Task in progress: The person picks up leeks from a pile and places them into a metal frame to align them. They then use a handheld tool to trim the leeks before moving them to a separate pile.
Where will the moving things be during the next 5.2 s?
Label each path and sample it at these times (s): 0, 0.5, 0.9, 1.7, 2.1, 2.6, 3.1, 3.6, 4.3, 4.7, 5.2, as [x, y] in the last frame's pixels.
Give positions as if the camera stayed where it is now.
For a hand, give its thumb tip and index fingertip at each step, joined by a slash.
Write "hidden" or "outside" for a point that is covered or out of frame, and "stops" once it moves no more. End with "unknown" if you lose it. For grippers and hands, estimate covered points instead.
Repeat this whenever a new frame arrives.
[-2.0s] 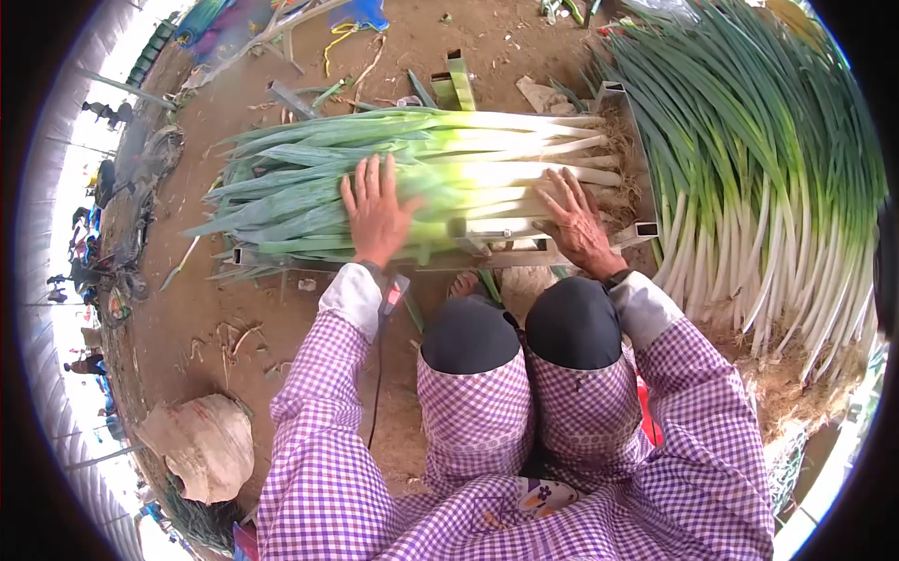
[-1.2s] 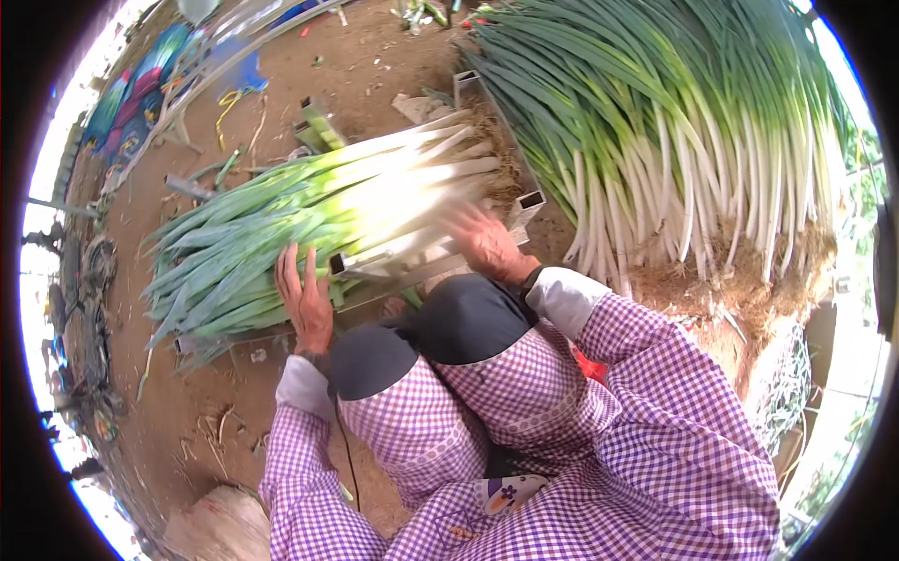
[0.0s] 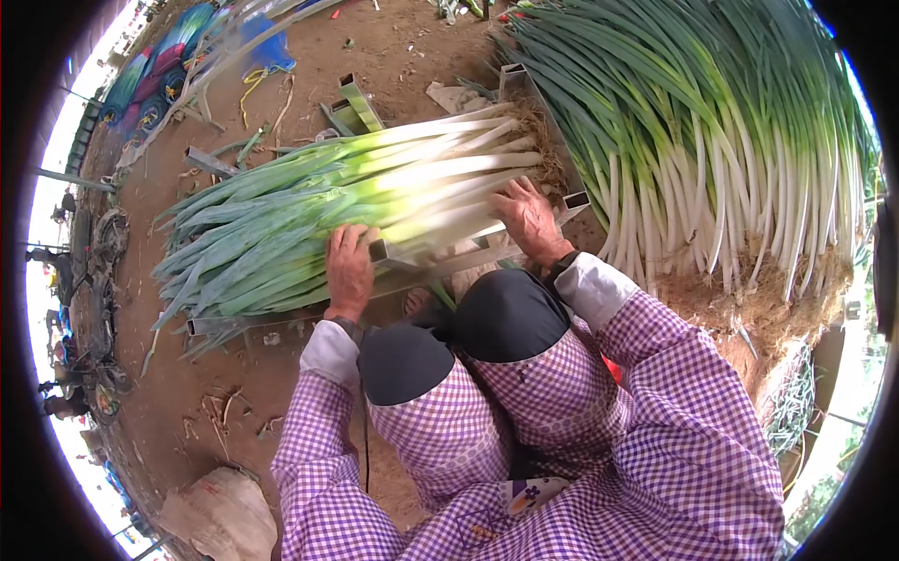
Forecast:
first handful of leeks: hidden hidden hidden [811, 159] [801, 162] [801, 172] [796, 151] [799, 140] [857, 196] [740, 5] [361, 237]
left hand: [368, 247]/[373, 230] [360, 240]/[350, 209] [363, 231]/[330, 184] [359, 241]/[330, 190] [366, 233]/[329, 192] [372, 237]/[328, 193] [367, 236]/[324, 194] [364, 240]/[327, 194] [360, 244]/[328, 196] [354, 244]/[329, 195] [346, 229]/[331, 190]
right hand: [501, 211]/[493, 200] [503, 205]/[496, 196] [494, 203]/[491, 197] [750, 202]/[739, 184] [783, 227]/[791, 226] [784, 217]/[791, 222] [771, 193]/[785, 196] [782, 196]/[782, 192] [825, 290]/[824, 280] [781, 230]/[763, 168] [463, 217]/[445, 202]

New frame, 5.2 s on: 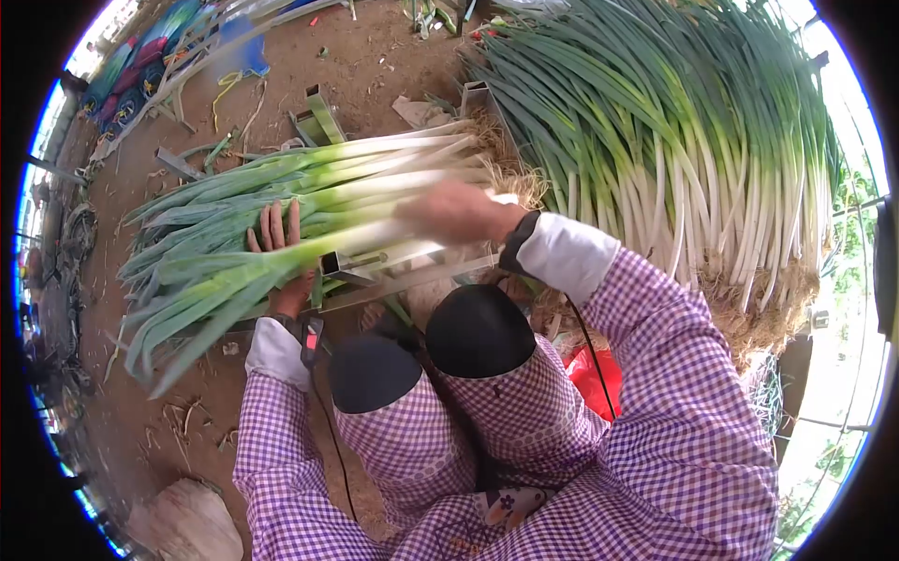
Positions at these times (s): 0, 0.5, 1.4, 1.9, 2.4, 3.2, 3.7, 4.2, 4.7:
first handful of leeks: [316, 250] [315, 254] [281, 276] [265, 293] [293, 278] [301, 281] stops
left hand: [304, 241]/[291, 201] [309, 247]/[291, 207] [197, 350]/[198, 336] [138, 314]/[141, 318] [172, 320]/[181, 330] [313, 281]/[305, 258] [317, 275]/[309, 255] [323, 282]/[310, 262] [316, 288]/[308, 262]
right hand: [419, 233]/[401, 217] [431, 244]/[419, 225] [431, 247]/[418, 227] [432, 252]/[422, 228] [430, 249]/[422, 227] [435, 248]/[421, 228] [435, 248]/[424, 232] [450, 238]/[438, 224] [444, 242]/[435, 227]

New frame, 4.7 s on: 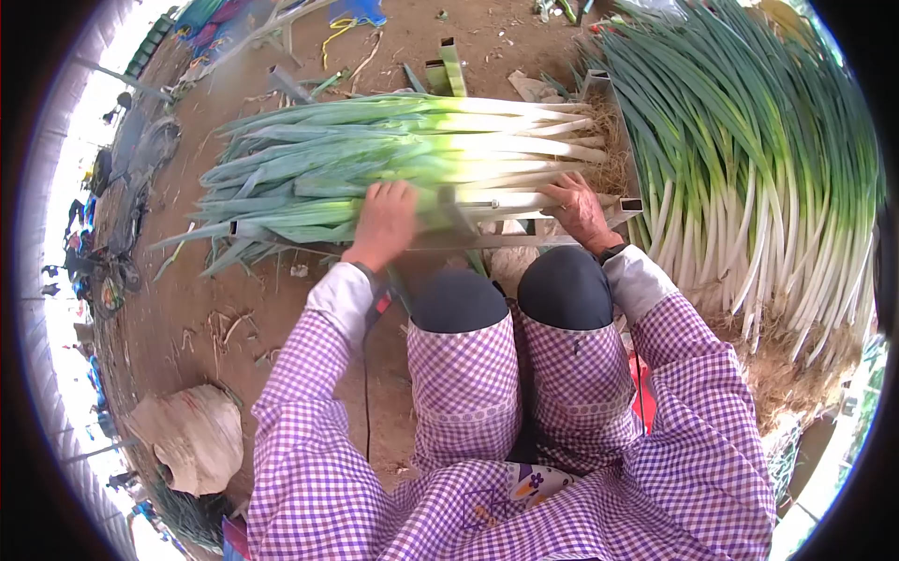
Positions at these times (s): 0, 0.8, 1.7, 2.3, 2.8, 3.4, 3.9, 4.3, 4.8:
second handful of leeks: hidden hidden hidden hidden [785, 179] [778, 191] [781, 197] [784, 148] outside
left hand: [416, 221]/[415, 195] [402, 225]/[379, 200] [405, 215]/[390, 187] [420, 214]/[406, 178] [414, 210]/[401, 178] [409, 209]/[395, 177] [409, 211]/[399, 178] stops
right hand: [547, 208]/[542, 191] [540, 211]/[532, 187] [526, 205]/[516, 189] [527, 212]/[521, 191] [695, 241]/[708, 217] [767, 260]/[782, 262] [759, 273]/[758, 273] [749, 244]/[743, 237] [746, 8]/[702, 15]

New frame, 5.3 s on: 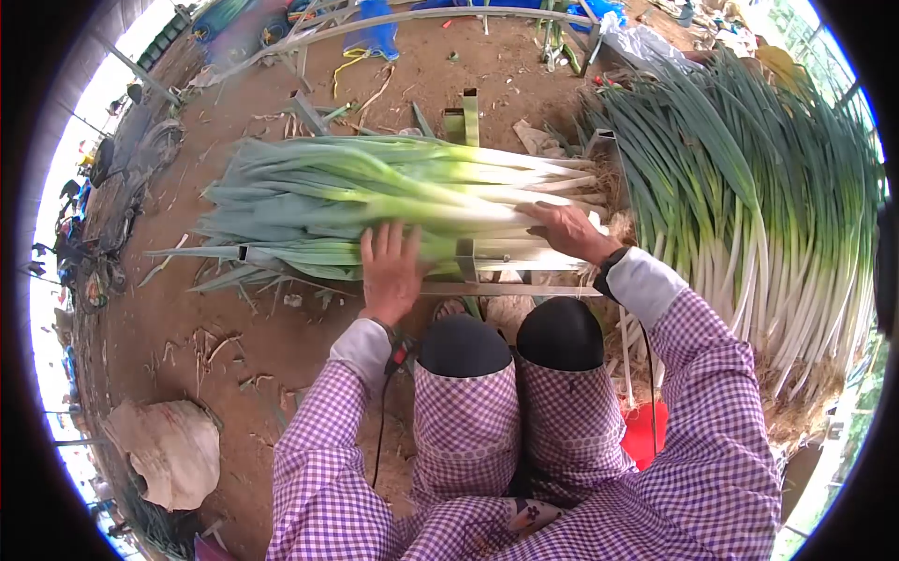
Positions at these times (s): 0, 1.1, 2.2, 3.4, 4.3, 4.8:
second handful of leeks: [414, 192] [425, 200] [462, 214] [462, 207] [462, 207] hidden
third handful of leeks: [751, 203] [751, 203] [751, 203] [751, 203] [750, 224] [742, 232]
left hand: [428, 262]/[416, 225] [400, 214]/[405, 174] [419, 230]/[414, 197] [386, 220]/[385, 184] [407, 218]/[397, 182] [406, 218]/[398, 183]
right hand: [529, 229]/[514, 203] [567, 239]/[556, 223] [546, 230]/[548, 224] [538, 234]/[536, 229] [760, 293]/[774, 286] [742, 306]/[745, 312]

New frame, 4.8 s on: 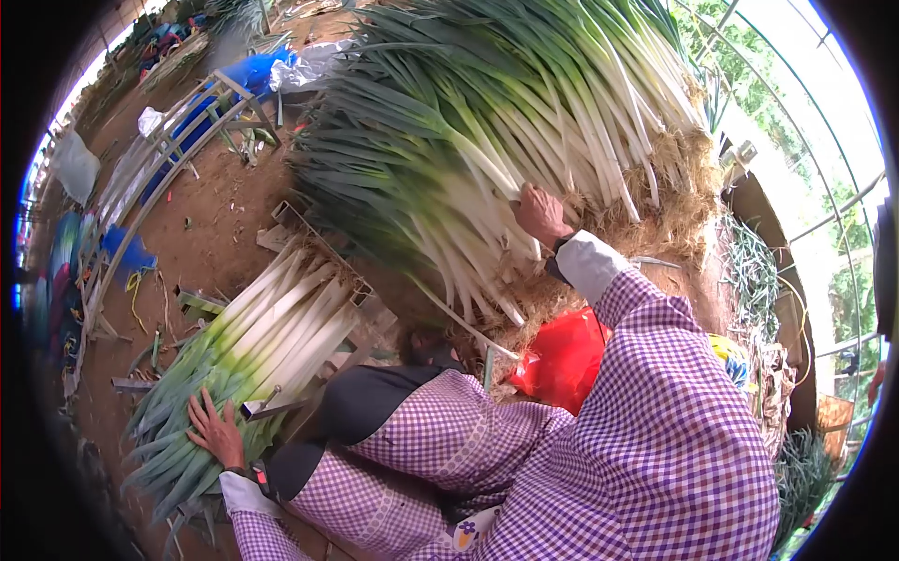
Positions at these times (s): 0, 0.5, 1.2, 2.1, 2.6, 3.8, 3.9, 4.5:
third handful of leeks: [464, 144] [448, 158] [314, 206] [213, 363] [206, 364] [208, 382] [206, 383] [201, 387]
right hand: [517, 201]/[527, 200] [484, 216]/[496, 195] [367, 313]/[361, 297] [281, 306]/[241, 302] [276, 286]/[260, 282] [265, 278]/[234, 272] [264, 278]/[233, 273] [268, 267]/[249, 263]

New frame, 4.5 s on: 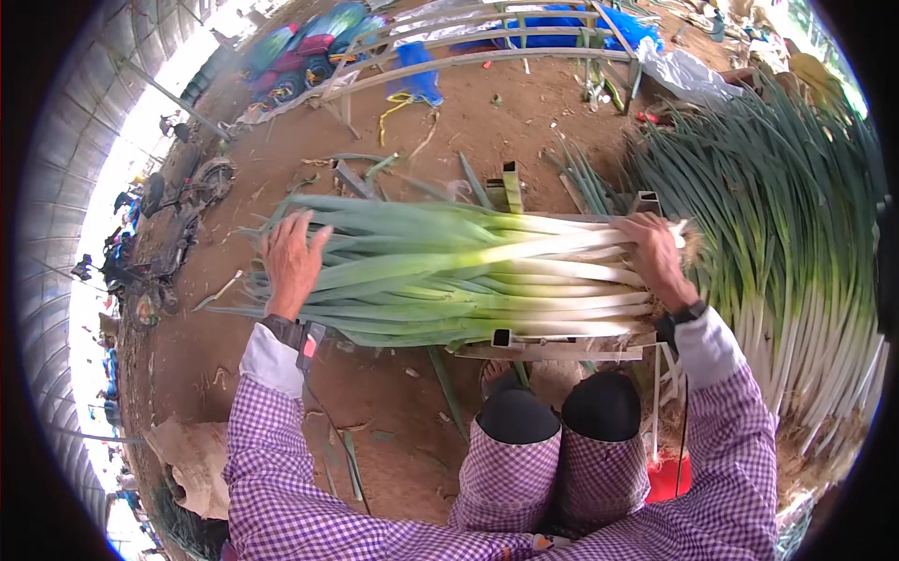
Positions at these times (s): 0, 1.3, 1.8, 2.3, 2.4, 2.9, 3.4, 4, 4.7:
third handful of leeks: [449, 258] [487, 242] [499, 240] stops
left hand: [326, 233]/[307, 214] [440, 249]/[451, 214] [457, 248]/[456, 219] stops
right hand: [628, 244]/[617, 224] [610, 259]/[603, 233] [575, 273]/[588, 238] [581, 276]/[590, 242] [591, 284]/[605, 245] [746, 364]/[760, 352] [780, 358]/[793, 344] [777, 357]/[790, 346] [771, 348]/[786, 331]

